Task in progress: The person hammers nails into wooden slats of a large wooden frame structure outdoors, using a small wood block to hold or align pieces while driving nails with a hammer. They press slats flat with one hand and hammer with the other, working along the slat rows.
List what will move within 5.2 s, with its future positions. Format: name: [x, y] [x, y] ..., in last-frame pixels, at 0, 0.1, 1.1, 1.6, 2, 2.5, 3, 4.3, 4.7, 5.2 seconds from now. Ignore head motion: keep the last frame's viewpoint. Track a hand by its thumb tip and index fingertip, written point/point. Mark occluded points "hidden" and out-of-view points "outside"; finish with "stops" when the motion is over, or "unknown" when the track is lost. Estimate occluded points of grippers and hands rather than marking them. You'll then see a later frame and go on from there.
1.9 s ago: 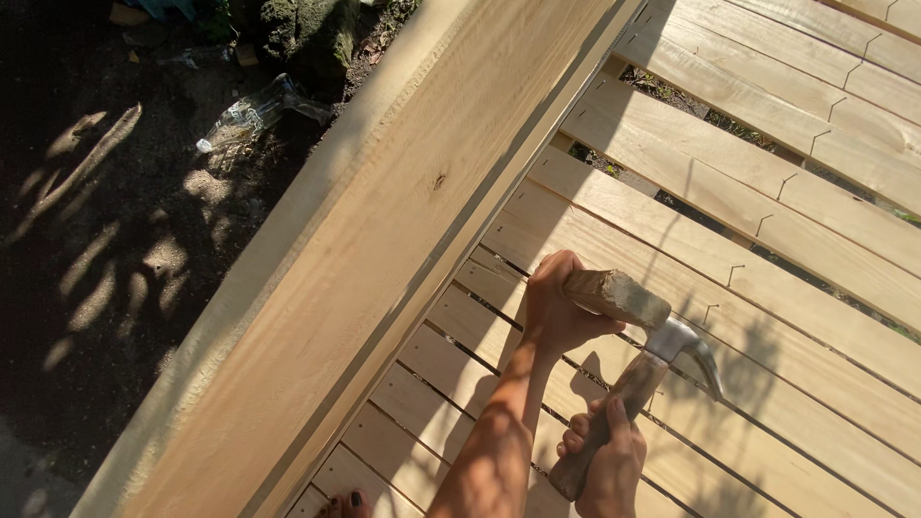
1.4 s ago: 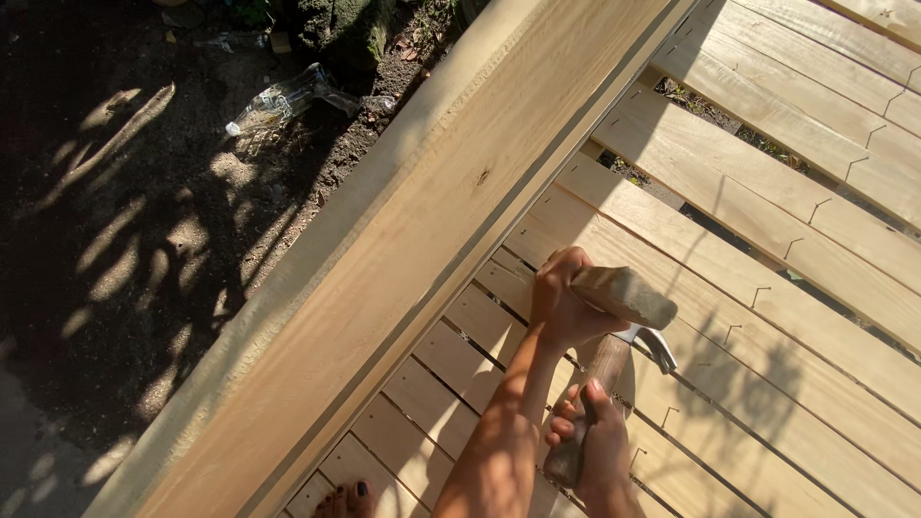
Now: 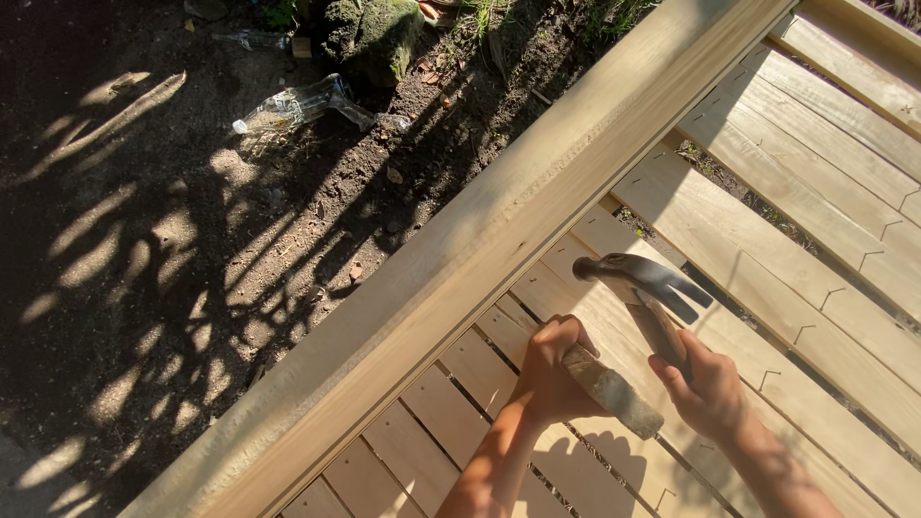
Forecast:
claw hammer with wooden handle: [648, 312] [595, 306] [619, 300] [613, 301] [656, 324] [828, 441] outside outside outside outside
tapered wooden wedge block: [607, 388] [603, 389] [616, 385] [614, 395] [582, 371] [624, 231] [619, 308] [710, 372] [711, 385] [555, 358]
left hand: [623, 397]/[587, 357] [619, 386]/[580, 352] [621, 392]/[583, 354] [625, 390]/[588, 357] [604, 382]/[575, 343] [663, 300]/[640, 239] [662, 342]/[641, 300] [732, 419]/[713, 371] [729, 415]/[706, 378] [603, 380]/[578, 349]
right hand: [643, 358]/[653, 345] [611, 339]/[623, 333] [636, 337]/[656, 331] [617, 335]/[641, 332] [674, 366]/[690, 385] [809, 460]/[774, 466] outside outside outside outside

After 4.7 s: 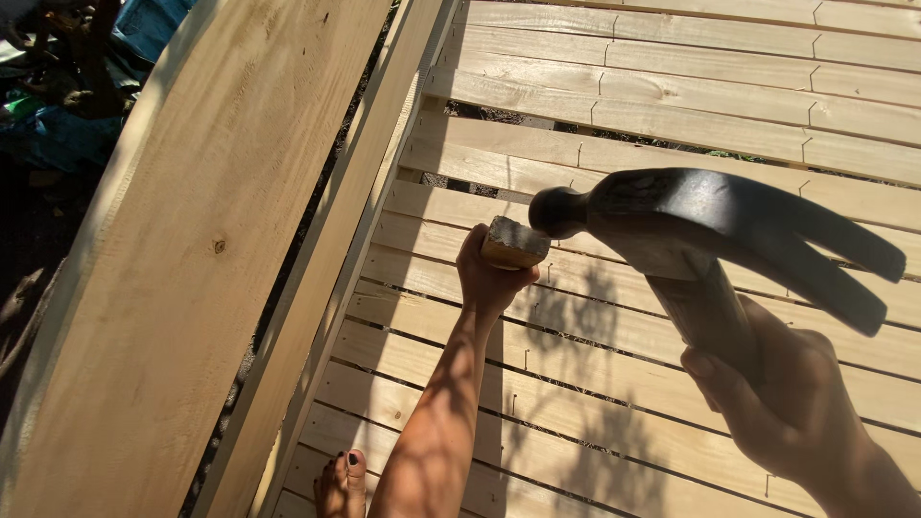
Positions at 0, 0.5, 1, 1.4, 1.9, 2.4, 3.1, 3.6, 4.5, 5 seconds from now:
claw hammer with wooden handle: [694, 288] [668, 303] [652, 341] [604, 356] [537, 338] [624, 330] [604, 299] [629, 244] [557, 312] [564, 339]
tapered wooden wedge block: [514, 246] [404, 288] [427, 276] [450, 302] [431, 287] [439, 273] [484, 232] [492, 226] [368, 185] [399, 206]
left hand: [538, 260]/[506, 244] [446, 288]/[416, 276] [458, 290]/[436, 278] [480, 311]/[454, 297] [466, 292]/[439, 281] [480, 284]/[450, 269] [511, 265]/[475, 246] [519, 252]/[497, 242] [510, 228]/[489, 215] [490, 212]/[484, 195]
right hand: [679, 342]/[686, 335] [670, 352]/[668, 374] [645, 381]/[652, 404] [575, 381]/[568, 397] [536, 364]/[534, 383] [604, 368]/[611, 388] [608, 343]/[618, 350] [631, 311]/[650, 295] [553, 333]/[537, 343] [545, 360]/[540, 376]

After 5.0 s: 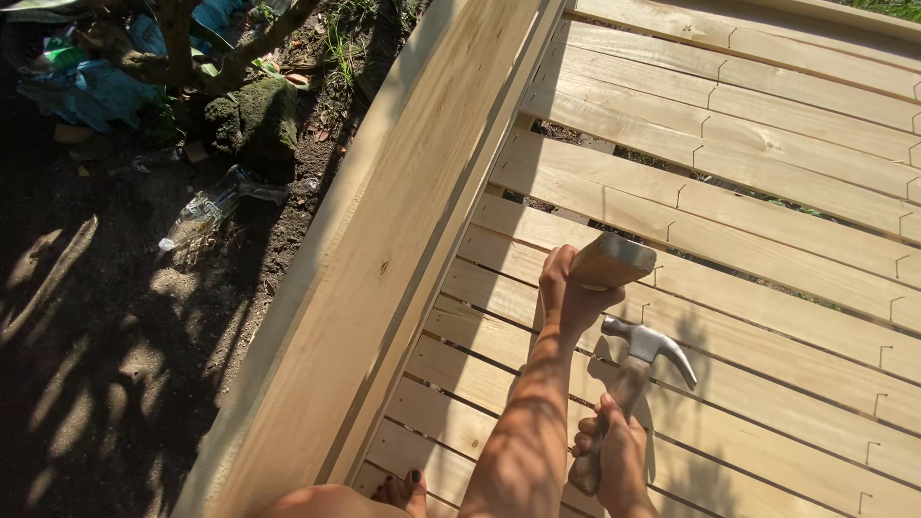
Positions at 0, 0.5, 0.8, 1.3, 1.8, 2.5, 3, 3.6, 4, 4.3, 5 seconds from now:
claw hammer with wooden handle: [630, 380] [533, 326] [521, 262] [496, 266] [509, 251] [501, 263] [486, 288] [605, 254] [752, 249] [803, 220] [784, 266]
tapered wooden wedge block: [609, 263] [586, 260] [586, 260] [586, 260] [586, 260] [586, 260] [586, 260] [586, 260] [746, 349] [787, 274] [608, 230]
left hand: [596, 250]/[588, 231] [483, 312]/[471, 286] [487, 320]/[469, 292] [481, 330]/[458, 304] [481, 322]/[458, 295] [481, 322]/[455, 297] [465, 325]/[442, 301] [557, 287]/[526, 252] [636, 323]/[650, 294] [609, 261]/[631, 221] [591, 264]/[559, 244]
right hand: [610, 400]/[602, 414] [526, 365]/[537, 368] [503, 299]/[513, 295] [498, 304]/[514, 302] [507, 289]/[524, 290] [515, 301]/[535, 295] [508, 319]/[527, 312] [625, 291]/[640, 306] [737, 265]/[730, 287] [774, 241]/[755, 256] [753, 311]/[752, 320]

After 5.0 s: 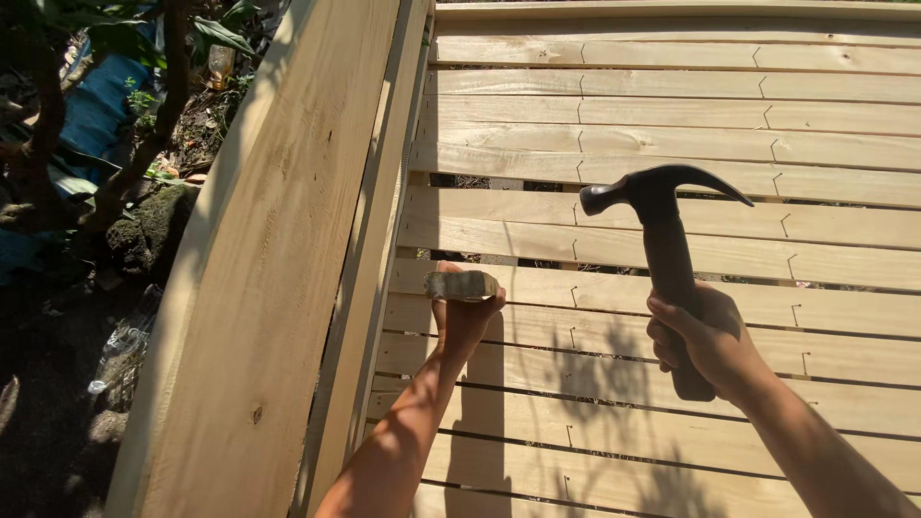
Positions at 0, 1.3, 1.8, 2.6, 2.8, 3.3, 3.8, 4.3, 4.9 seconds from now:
claw hammer with wooden handle: [666, 252] [659, 334] [634, 315] [469, 305] [456, 300] [468, 298] [558, 400] [652, 353] [514, 376]
tapered wooden wedge block: [462, 286] [494, 280] [502, 276] [497, 273] [497, 273] [497, 273] [497, 273] [482, 278] [461, 265]
left hand: [508, 290]/[473, 279] [537, 294]/[504, 284] [536, 294]/[503, 281] [432, 331]/[415, 300] [427, 334]/[414, 300] [437, 333]/[417, 292] [456, 319]/[433, 276] [499, 303]/[501, 281] [432, 313]/[435, 279]
right hand: [652, 301]/[657, 308] [638, 368]/[639, 330] [643, 368]/[654, 374] [481, 350]/[489, 341] [460, 333]/[477, 329] [467, 327]/[476, 334] [552, 435]/[557, 430] [636, 419]/[646, 412] [510, 430]/[522, 393]

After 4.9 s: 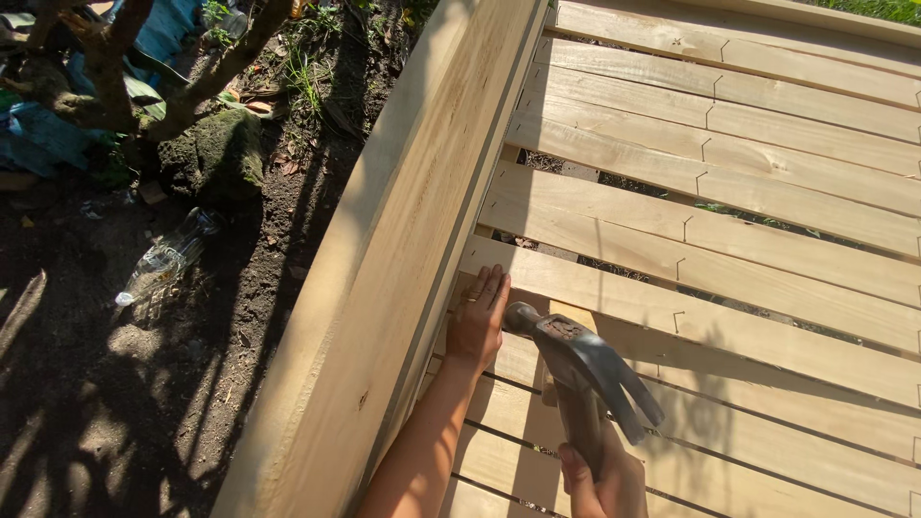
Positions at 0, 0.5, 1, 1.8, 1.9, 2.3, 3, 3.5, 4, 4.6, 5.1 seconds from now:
claw hammer with wooden handle: [578, 396] [629, 365] [666, 313] [527, 280] [518, 277] [522, 282] [519, 279] [509, 281] [690, 343] [765, 363] outside
tapered wooden wedge block: [567, 328] [567, 328] [567, 328] [567, 328] [567, 328] [567, 328] [567, 328] [567, 328] [668, 356] [665, 266] [703, 188]
left hand: [493, 307]/[505, 272] [512, 301]/[508, 265] [506, 301]/[502, 266] [507, 313]/[503, 280] [505, 312]/[502, 279] [507, 312]/[504, 276] [509, 314]/[506, 284] [505, 317]/[505, 296] [612, 405]/[616, 354] [604, 260]/[611, 244] [634, 209]/[643, 195]
right hand: [570, 456]/[581, 415] [622, 424]/[611, 414] [661, 363]/[637, 367] [527, 321]/[537, 318] [518, 315]/[528, 311] [521, 317]/[529, 306] [519, 309]/[532, 305] [512, 311]/[535, 318] [658, 371]/[658, 396] [729, 392]/[726, 411] [915, 274]/[920, 301]

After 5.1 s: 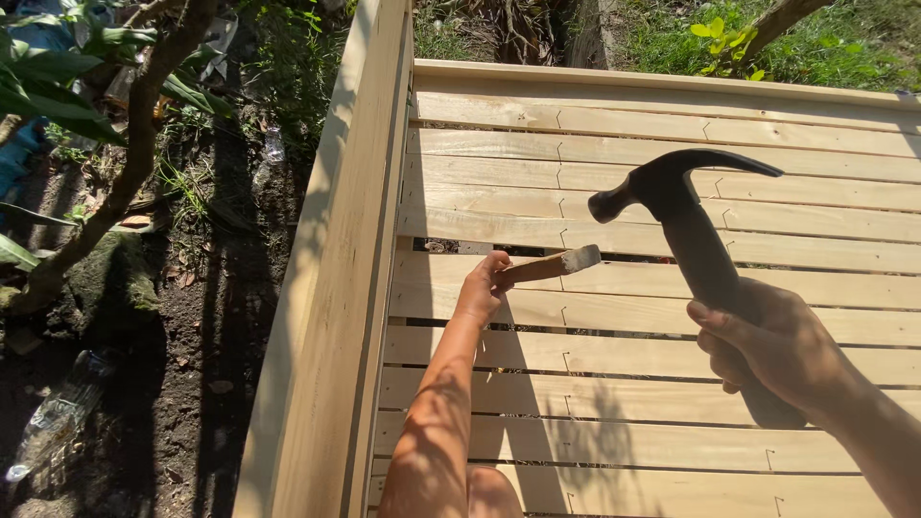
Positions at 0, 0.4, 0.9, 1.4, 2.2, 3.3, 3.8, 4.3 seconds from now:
claw hammer with wooden handle: [698, 252] [655, 269] [620, 266] [590, 275] [616, 288] [577, 302] stops
tapered wooden wedge block: [544, 268] [518, 236] [509, 223] [509, 241] [513, 271] [505, 301] [505, 301] hidden
left hand: [513, 262]/[518, 249] [488, 291]/[496, 267] [481, 288]/[487, 262] [473, 298]/[486, 274] [479, 302]/[480, 283] [582, 327]/[579, 306] [700, 295]/[693, 245] [701, 291]/[701, 244]
right hand: [692, 303]/[703, 318] [676, 333]/[695, 337] [636, 318]/[643, 323] [615, 318]/[623, 316] [622, 327]/[628, 336] [593, 343]/[603, 314] [748, 302]/[819, 263] [749, 331]/[817, 304]

